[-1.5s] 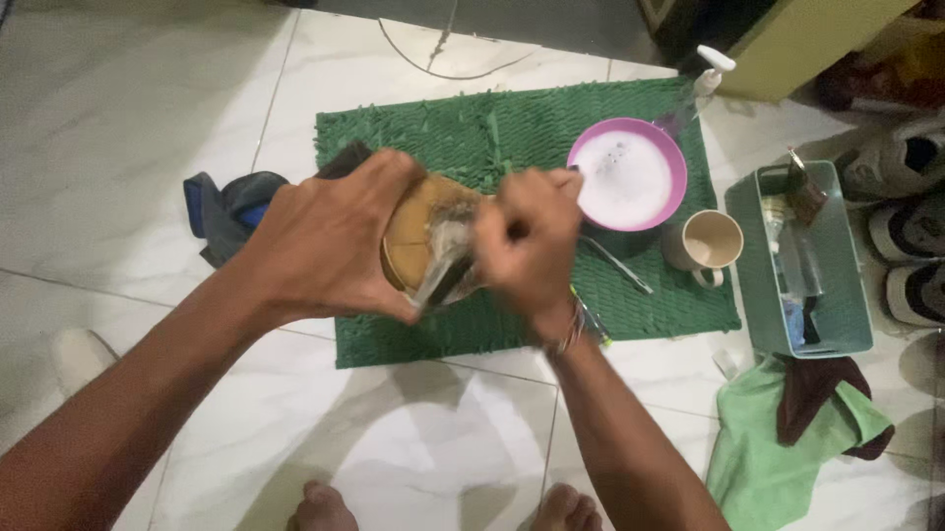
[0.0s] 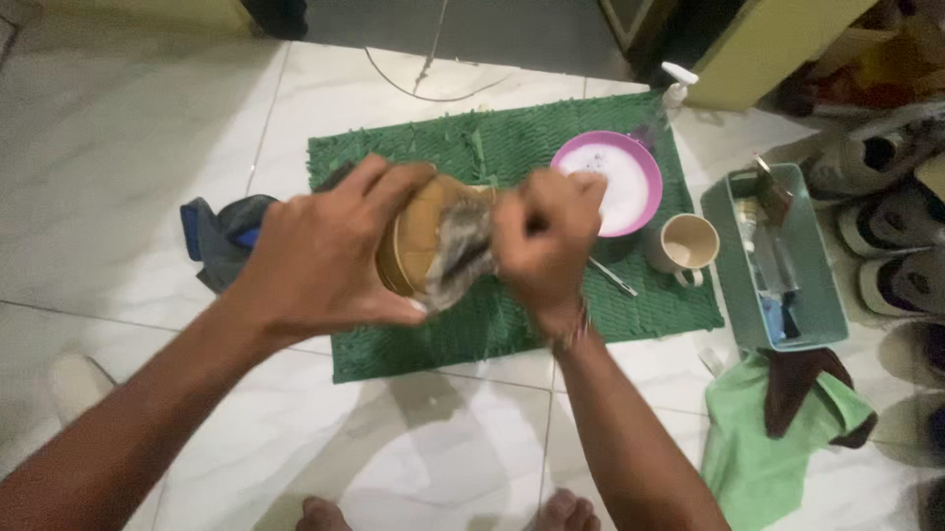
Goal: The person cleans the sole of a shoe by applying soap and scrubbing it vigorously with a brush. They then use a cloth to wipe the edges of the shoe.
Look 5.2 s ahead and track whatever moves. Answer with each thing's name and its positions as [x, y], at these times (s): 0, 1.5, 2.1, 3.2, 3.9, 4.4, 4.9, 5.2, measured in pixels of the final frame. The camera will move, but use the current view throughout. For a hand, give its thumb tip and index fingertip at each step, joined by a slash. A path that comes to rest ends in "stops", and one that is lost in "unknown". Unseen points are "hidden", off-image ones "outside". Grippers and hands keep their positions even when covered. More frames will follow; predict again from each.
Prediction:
cream sneaker with tan sole: [433, 240] [459, 237] [451, 249] [467, 256] [480, 258] [479, 247] [460, 205] [456, 203]
black scrubbing brush: [484, 246] [548, 169] [488, 259] [536, 183] [519, 206] [534, 179] [485, 129] [487, 119]
left hand: [438, 324]/[424, 171] [444, 305]/[483, 165] [447, 323]/[468, 174] [468, 321]/[482, 188] [471, 330]/[495, 185] [471, 316]/[486, 173] [462, 264]/[458, 157] [452, 257]/[452, 142]
right hand: [511, 188]/[532, 227] [564, 134]/[568, 170] [537, 157]/[541, 181] [540, 138]/[567, 178] [532, 125]/[574, 164] [545, 124]/[570, 162] [513, 65]/[535, 119] [514, 80]/[536, 130]

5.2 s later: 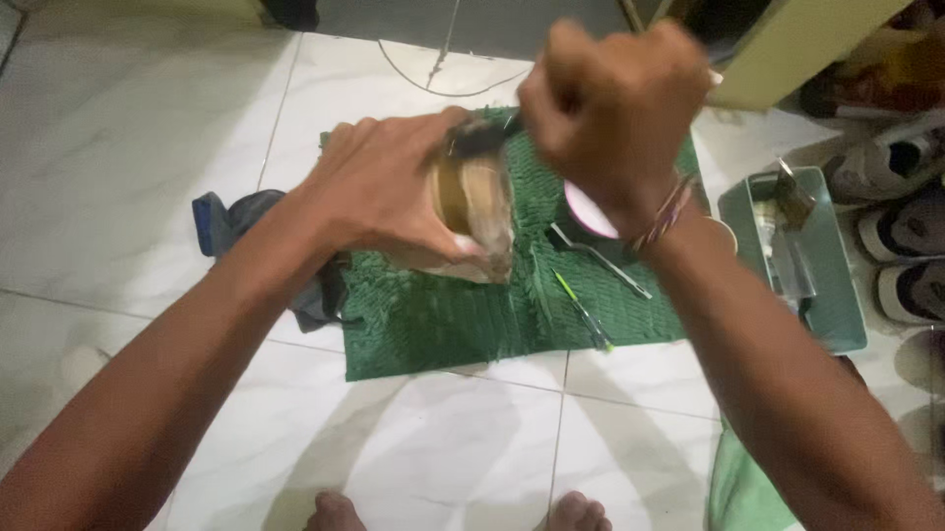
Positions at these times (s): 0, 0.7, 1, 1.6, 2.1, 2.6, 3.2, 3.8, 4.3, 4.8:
cream sneaker with tan sole: [470, 209] [465, 218] [463, 223] [459, 238] [444, 223] [452, 208] [479, 224] [456, 242] [439, 241] [435, 239]
black scrubbing brush: [505, 127] [516, 148] [490, 173] [482, 217] [477, 244] [518, 243] [491, 272] [489, 288] [462, 315] [476, 305]
left hand: [464, 263]/[467, 148] [446, 291]/[460, 166] [436, 303]/[463, 172] [441, 312]/[463, 174] [455, 293]/[421, 171] [488, 284]/[428, 173] [503, 306]/[437, 190] [489, 314]/[426, 183] [476, 311]/[418, 179] [469, 310]/[418, 169]
right hand: [533, 90]/[554, 140] [525, 111]/[534, 144] [510, 145]/[522, 175] [514, 143]/[521, 171] [503, 186]/[520, 211] [534, 196]/[544, 219] [525, 192]/[548, 220] [507, 210]/[549, 244] [495, 214]/[515, 231] [511, 212]/[521, 230]

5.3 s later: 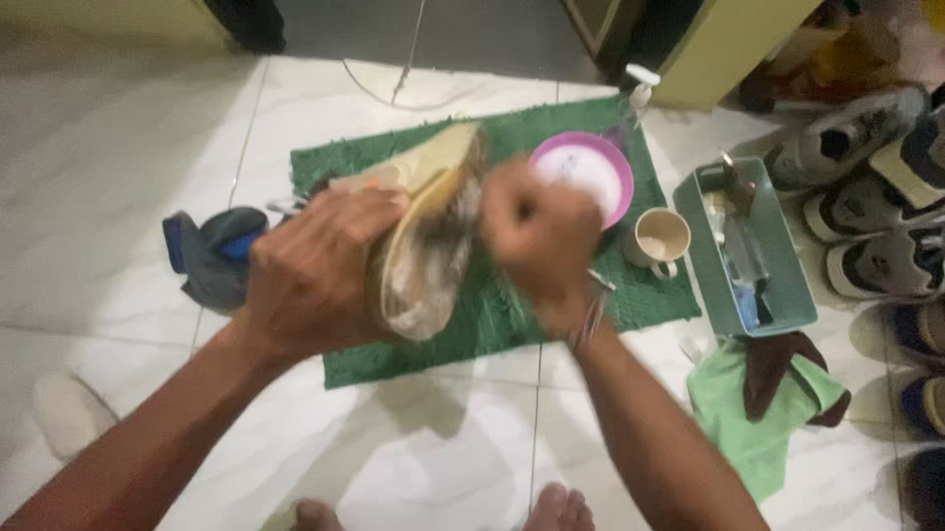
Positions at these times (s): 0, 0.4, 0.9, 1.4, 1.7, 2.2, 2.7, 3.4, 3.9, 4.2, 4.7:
cream sneaker with tan sole: [418, 224] [418, 207] [432, 237] [420, 279] [401, 282] [402, 267] [421, 270] [407, 258] [402, 196] [406, 225] [404, 268]
black scrubbing brush: [475, 218] [453, 293] [455, 282] [442, 254] [427, 260] [440, 253] [453, 261] [487, 237] [592, 191] [609, 220] [444, 269]
left hand: [444, 291]/[400, 205] [421, 282]/[414, 234] [447, 310]/[411, 223] [426, 350]/[390, 221] [421, 348]/[386, 215] [408, 336]/[362, 206] [401, 333]/[399, 250] [392, 326]/[374, 210] [387, 275]/[359, 147] [392, 289]/[360, 177] [374, 330]/[380, 227]
right hand: [501, 163]/[516, 200] [487, 220]/[501, 250] [490, 214]/[505, 255] [473, 214]/[481, 241] [463, 197]/[470, 222] [476, 206]/[472, 217] [481, 235]/[485, 254] [502, 215]/[510, 237] [600, 208]/[603, 190] [605, 243]/[612, 224] [464, 265]/[469, 264]

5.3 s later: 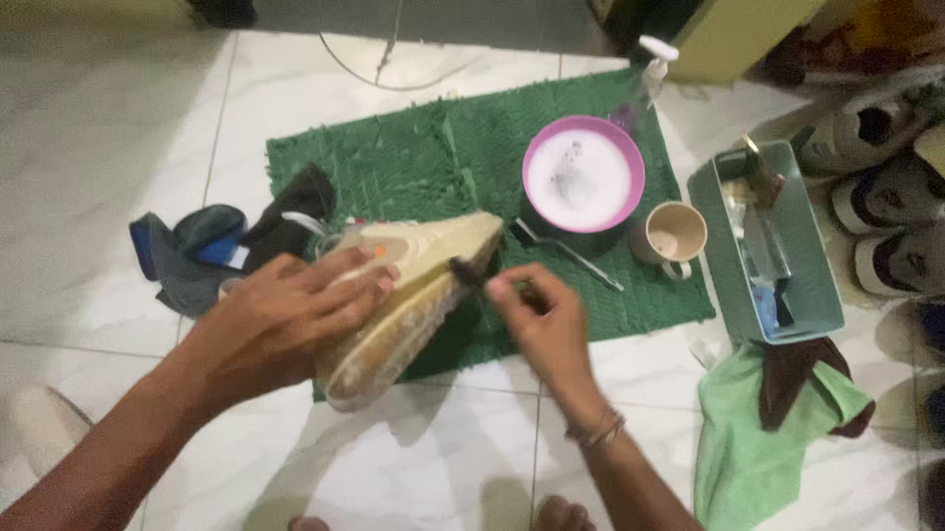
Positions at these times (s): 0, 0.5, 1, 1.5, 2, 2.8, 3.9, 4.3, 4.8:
cream sneaker with tan sole: [402, 298] [406, 298] [403, 277] [391, 275] [394, 275] [410, 276] [412, 266] [413, 264] [419, 251]
black scrubbing brush: [487, 283] [478, 277] [443, 266] [433, 259] [444, 260] [473, 230] [462, 217] [460, 246] [463, 203]
left hand: [351, 336]/[386, 293] [358, 338]/[377, 275] [377, 352]/[354, 239] [365, 353]/[347, 232] [367, 344]/[346, 232] [367, 342]/[381, 228] [376, 339]/[382, 219] [387, 342]/[378, 214] [390, 325]/[387, 204]
right hand: [484, 285]/[487, 290] [477, 275]/[481, 276] [458, 263]/[459, 264] [447, 248]/[452, 242] [460, 251]/[462, 253] [484, 232]/[488, 233] [477, 235]/[479, 241] [469, 264]/[471, 271] [479, 240]/[477, 246]

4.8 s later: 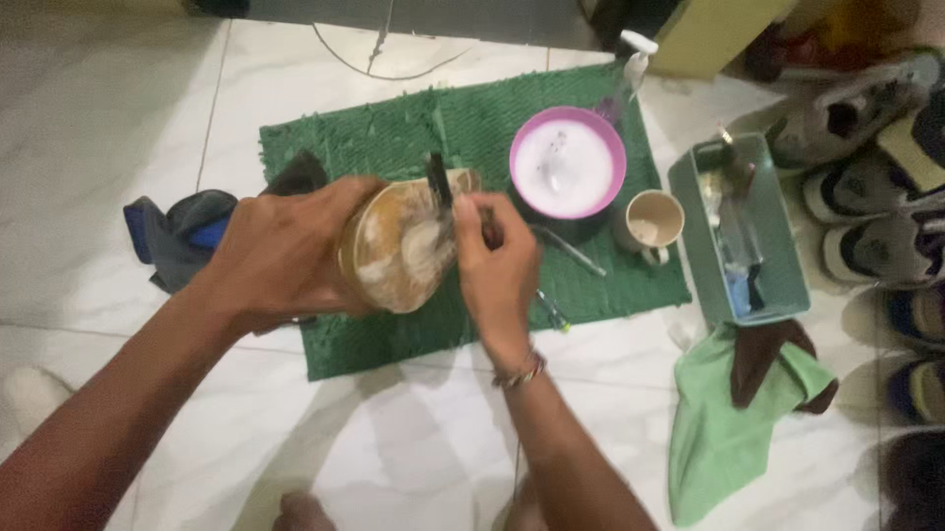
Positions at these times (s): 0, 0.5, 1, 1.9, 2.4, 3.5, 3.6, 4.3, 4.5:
cream sneaker with tan sole: [406, 240] [397, 244] [401, 258] [402, 251] [402, 245] [375, 260] [377, 262] [378, 287] [380, 286]
black scrubbing brush: [447, 195] [438, 208] [442, 241] [435, 264] [418, 224] [415, 281] [453, 259] [438, 255] [474, 230]
left hand: [378, 311]/[375, 195] [375, 319]/[371, 193] [375, 332]/[380, 206] [379, 325]/[376, 190] [381, 317]/[374, 198] [333, 330]/[312, 220] [340, 334]/[313, 226] [336, 334]/[324, 248] [332, 330]/[333, 261]
right hand: [463, 230]/[462, 237] [456, 230]/[459, 233] [454, 229]/[455, 228] [443, 237]/[446, 239] [443, 233]/[445, 232] [445, 282]/[447, 289] [467, 262]/[466, 274] [462, 240]/[468, 247] [467, 247]/[474, 249]

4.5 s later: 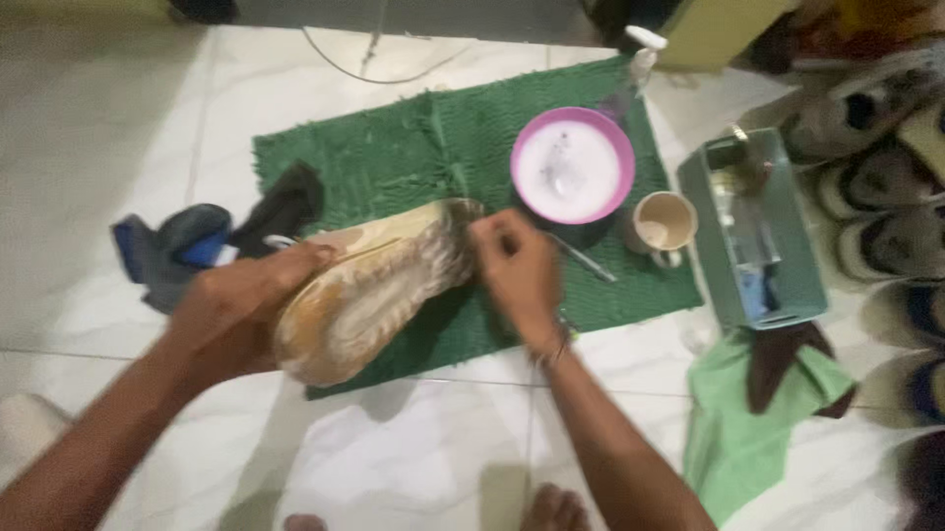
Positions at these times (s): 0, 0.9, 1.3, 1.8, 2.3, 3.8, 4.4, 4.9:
cream sneaker with tan sole: [375, 289] [367, 284] [356, 274] [364, 273] [366, 284] [364, 267] [364, 268] [380, 274]
black scrubbing brush: [472, 229] [429, 262] [451, 221] [488, 227] [456, 283] [495, 251] [472, 233] [493, 236]
left hand: [326, 335]/[325, 264] [329, 355]/[301, 248] [320, 351]/[285, 243] [320, 351]/[290, 246] [317, 348]/[298, 250] [355, 334]/[290, 244] [370, 299]/[287, 243] [351, 358]/[307, 248]
right hand: [465, 247]/[473, 249] [453, 249]/[454, 251] [447, 242]/[455, 243] [471, 230]/[480, 248] [457, 279]/[473, 287] [487, 255]/[496, 277] [463, 244]/[471, 259] [477, 242]/[485, 262]

